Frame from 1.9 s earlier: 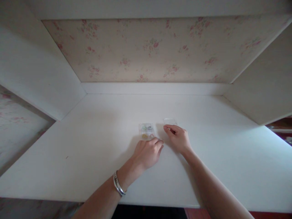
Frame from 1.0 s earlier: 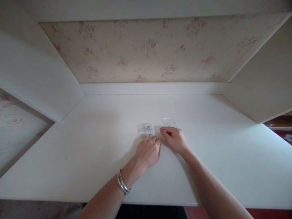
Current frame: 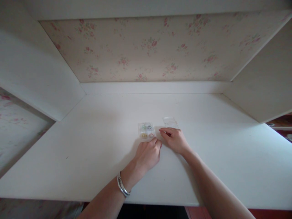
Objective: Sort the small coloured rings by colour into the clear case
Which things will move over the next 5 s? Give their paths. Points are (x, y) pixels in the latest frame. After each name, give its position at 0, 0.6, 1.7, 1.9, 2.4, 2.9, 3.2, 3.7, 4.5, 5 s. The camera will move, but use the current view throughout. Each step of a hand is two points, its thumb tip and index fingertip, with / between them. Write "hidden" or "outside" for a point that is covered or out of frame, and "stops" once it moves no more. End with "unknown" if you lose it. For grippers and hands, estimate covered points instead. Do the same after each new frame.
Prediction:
small pink ring: hidden (156, 140) (156, 140) (156, 140) (154, 132) hidden hidden hidden hidden hidden
small dark red ring: hidden (160, 144) (160, 144) (160, 144) (160, 144) (160, 144) (160, 144) (156, 141) (153, 134) hidden
left hand: (160, 146)/(160, 147) (151, 136)/(152, 135) (154, 141)/(155, 144) (154, 145)/(155, 149) (156, 145)/(159, 142) (158, 144)/(160, 145) (156, 143)/(159, 144) (151, 137)/(154, 135) (154, 145)/(156, 147) (155, 144)/(157, 145)
right hand: (162, 132)/(158, 132) (162, 135)/(160, 136) (160, 141)/(157, 144) (160, 140)/(159, 144) (159, 134)/(154, 133) (160, 131)/(156, 131) (161, 131)/(158, 132) (160, 142)/(157, 144) (157, 134)/(154, 134) (160, 135)/(159, 137)

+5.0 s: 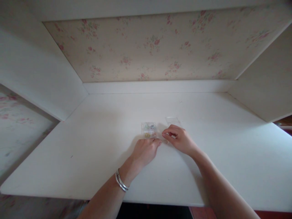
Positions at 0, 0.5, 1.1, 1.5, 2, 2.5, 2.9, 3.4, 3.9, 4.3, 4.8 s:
clear plastic lid: (173, 122) (173, 122) (173, 122) (173, 122) (174, 123) (169, 120) (162, 120) (158, 128) (153, 128) stops
small orange ring: (167, 142) (165, 143) (164, 142) (158, 133) hidden hidden hidden hidden hidden hidden hidden
left hand: (159, 144)/(160, 144) (156, 146)/(159, 146) (152, 136)/(155, 134) (144, 128)/(145, 127) (142, 127)/(142, 127) (144, 132)/(144, 128) (146, 134)/(147, 128) (150, 133)/(148, 124) (147, 131)/(145, 123) (147, 132)/(145, 125) (146, 131)/(146, 125)
right hand: (164, 135)/(162, 136) (167, 142)/(166, 145) (167, 141)/(166, 145) (163, 134)/(159, 135) (171, 126)/(175, 120) (173, 125)/(174, 119) (174, 124)/(170, 120) (168, 125)/(160, 128) (161, 132)/(160, 124) (158, 136)/(157, 127) (159, 135)/(156, 127)

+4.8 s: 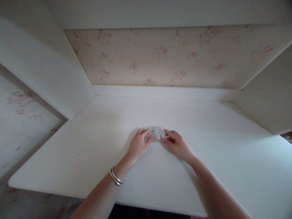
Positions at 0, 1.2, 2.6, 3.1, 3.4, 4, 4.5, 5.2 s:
clear plastic compartment case: (156, 135) (157, 136) (156, 134) (156, 134) (156, 134) (157, 136) (157, 137) (161, 140)
clear plastic lid: (157, 133) (158, 133) (157, 132) (156, 132) (156, 132) (157, 133) (157, 135) (161, 138)
right hand: (164, 140)/(162, 132) (159, 146)/(162, 128) (163, 141)/(161, 136) (164, 141)/(162, 139) (164, 141)/(161, 135) (163, 141)/(161, 135) (161, 143)/(159, 132) (158, 148)/(161, 129)

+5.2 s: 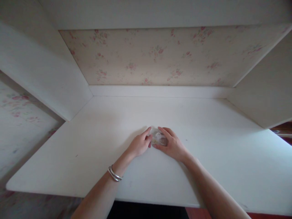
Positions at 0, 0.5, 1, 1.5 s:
clear plastic compartment case: (159, 137) (195, 125) (197, 125) (199, 124)
clear plastic lid: (159, 135) (195, 123) (197, 123) (199, 122)
left hand: (152, 135)/(152, 128) (152, 137)/(153, 131) (153, 139)/(154, 135) (153, 139)/(155, 137)
right hand: (156, 145)/(158, 127) (191, 125)/(199, 122) (195, 125)/(203, 122) (198, 125)/(203, 122)

